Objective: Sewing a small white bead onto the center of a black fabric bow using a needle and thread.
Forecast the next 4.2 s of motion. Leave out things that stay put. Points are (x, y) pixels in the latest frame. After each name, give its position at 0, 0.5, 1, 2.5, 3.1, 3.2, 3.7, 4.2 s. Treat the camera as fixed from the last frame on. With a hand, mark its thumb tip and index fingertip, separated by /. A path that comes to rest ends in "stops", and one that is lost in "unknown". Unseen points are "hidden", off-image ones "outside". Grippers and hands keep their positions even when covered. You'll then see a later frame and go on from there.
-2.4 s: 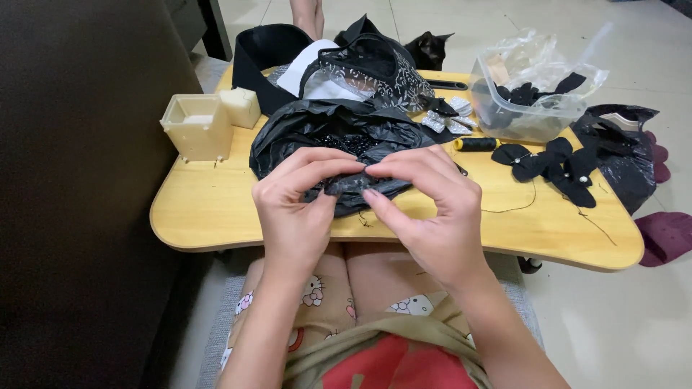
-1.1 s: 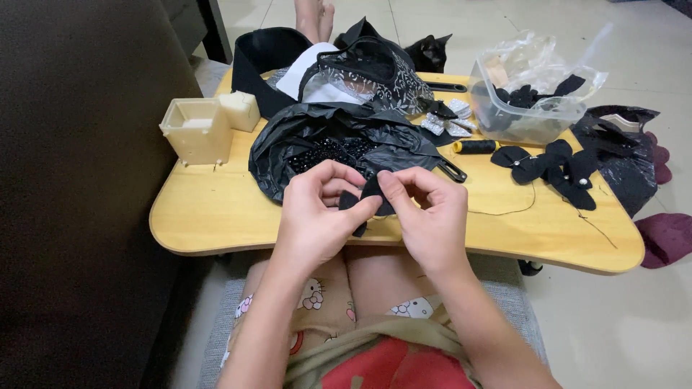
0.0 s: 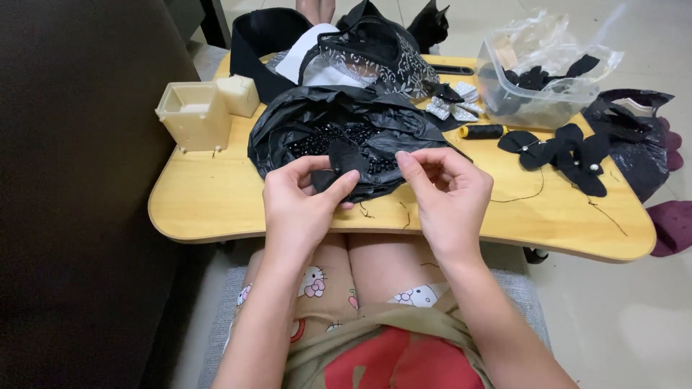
black fabric bow: (339, 170) (335, 177) (348, 183) (380, 175) (390, 175) (343, 198) (298, 213) (318, 209)
left hand: (355, 176)/(338, 163) (347, 177)/(341, 169) (361, 184)/(356, 170) (366, 180)/(368, 182) (284, 152)/(305, 150) (271, 151)/(295, 149) (232, 143)/(258, 146) (267, 151)/(290, 155)
right hand: (399, 156)/(404, 159) (405, 153)/(400, 156) (370, 173)/(362, 193) (411, 157)/(408, 156) (408, 168)/(395, 172) (359, 191)/(345, 193) (308, 199)/(304, 222) (321, 197)/(330, 222)

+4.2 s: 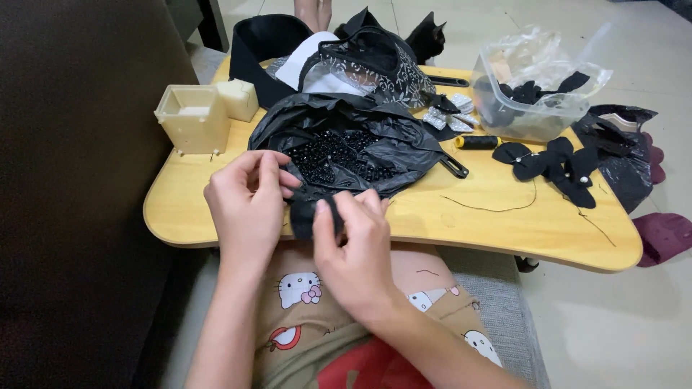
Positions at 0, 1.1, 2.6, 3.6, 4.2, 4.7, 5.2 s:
black fabric bow: (316, 217) (368, 152) (370, 156) (405, 256) hidden hidden (421, 241)
left hand: (267, 159)/(290, 163) (351, 140)/(357, 152) (353, 152)/(354, 152) (385, 291)/(398, 276) (352, 216)/(358, 239) (321, 217)/(330, 224) (343, 241)/(343, 229)
right hand: (319, 205)/(327, 231) (387, 136)/(379, 155) (381, 146)/(384, 165) (417, 253)/(407, 254) (439, 210)/(433, 219) (408, 216)/(405, 199) (437, 256)/(442, 250)

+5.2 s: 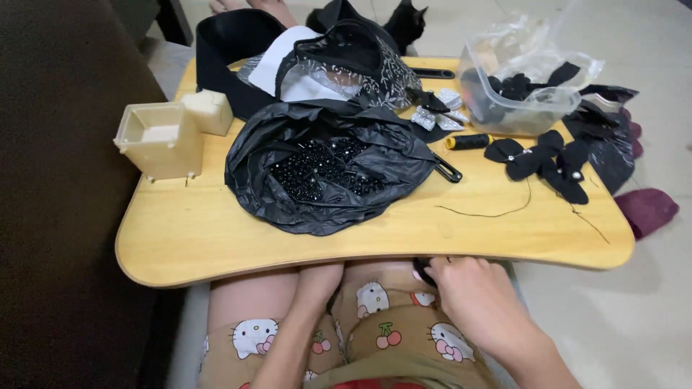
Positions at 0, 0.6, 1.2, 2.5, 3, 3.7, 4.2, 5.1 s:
black fabric bow: (425, 270) (379, 229) (384, 212) (361, 161) (366, 158) (373, 155) (372, 158) (365, 157)
left hand: (344, 266)/(343, 253) (338, 238)/(351, 235) (343, 242)/(354, 239) (368, 155)/(365, 147) (366, 160)/(363, 144) (362, 162)/(362, 148) (360, 158)/(361, 156) (343, 136)/(349, 157)
right hand: (442, 287)/(447, 280) (396, 223)/(396, 230) (401, 208)/(406, 221) (378, 154)/(378, 170) (380, 157)/(377, 166) (384, 155)/(380, 156) (381, 159)/(381, 166) (380, 154)/(383, 168)

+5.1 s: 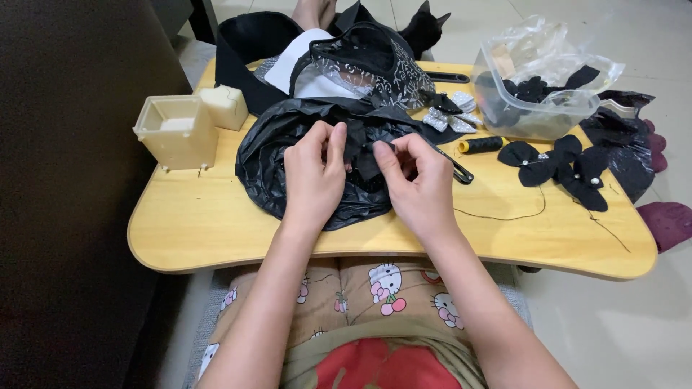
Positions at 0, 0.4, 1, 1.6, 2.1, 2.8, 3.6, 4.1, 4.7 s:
black fabric bow: (363, 149) (353, 162) (349, 174) (358, 154) (369, 167) (390, 149) (386, 156) stops
left hand: (338, 126)/(346, 149) (322, 124)/(345, 153) (325, 120)/(324, 172) (356, 131)/(352, 163) (364, 137)/(359, 177) (378, 156)/(374, 148) (372, 157)/(374, 163) (375, 157)/(375, 167) (365, 142)/(366, 165)
right hand: (379, 146)/(382, 160) (359, 168)/(360, 181) (357, 169)/(361, 185) (375, 156)/(376, 175) (371, 158)/(364, 151) (397, 147)/(397, 142) (396, 143)/(396, 156) (408, 134)/(412, 157) (386, 144)/(389, 168)

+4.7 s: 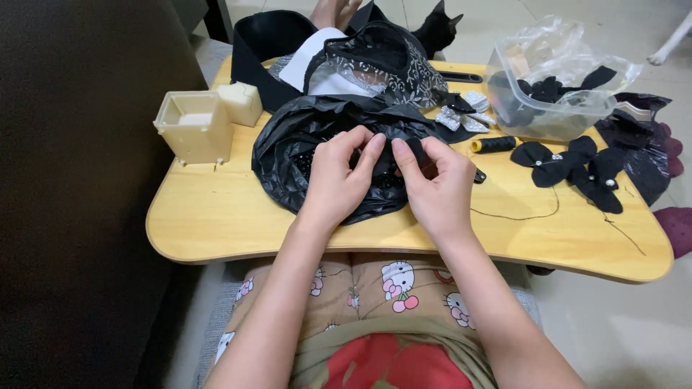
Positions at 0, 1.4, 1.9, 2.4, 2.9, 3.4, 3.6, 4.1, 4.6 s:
black fabric bow: (394, 155) (345, 145) (350, 146) (368, 146) (369, 148) (369, 148) (372, 148) (367, 149) (375, 144)
left hand: (377, 137)/(377, 160) (330, 114)/(338, 128) (342, 116)/(344, 136) (360, 124)/(355, 147) (360, 124)/(355, 155) (360, 125)/(357, 151) (366, 129)/(361, 150) (350, 120)/(363, 154) (366, 135)/(371, 144)
right hand: (398, 140)/(400, 164) (357, 138)/(357, 155) (366, 136)/(364, 153) (382, 129)/(382, 151) (385, 134)/(384, 157) (380, 140)/(380, 161) (383, 137)/(380, 160) (381, 135)/(379, 158) (389, 134)/(384, 158)

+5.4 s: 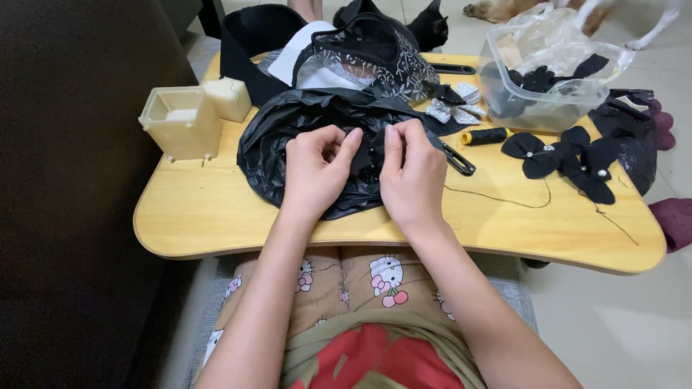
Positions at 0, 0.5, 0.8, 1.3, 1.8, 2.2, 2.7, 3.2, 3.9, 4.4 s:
black fabric bow: (367, 149) (363, 137) (363, 141) (384, 139) (382, 135) (379, 138) (377, 139) (373, 142) stops
left hand: (355, 132)/(355, 153) (335, 117)/(349, 141) (337, 119)/(349, 144) (372, 154)/(371, 172) (361, 145)/(368, 164) (358, 146)/(357, 139) (357, 147)/(348, 127) (356, 150)/(331, 113) (352, 146)/(339, 122) (352, 145)/(355, 131)
right hand: (394, 127)/(388, 141) (430, 113)/(394, 133) (378, 131)/(379, 143) (404, 120)/(397, 132) (392, 127)/(389, 138) (388, 132)/(389, 145) (388, 132)/(386, 144) (384, 134)/(384, 146) (378, 140)/(379, 150) (383, 138)/(381, 149)

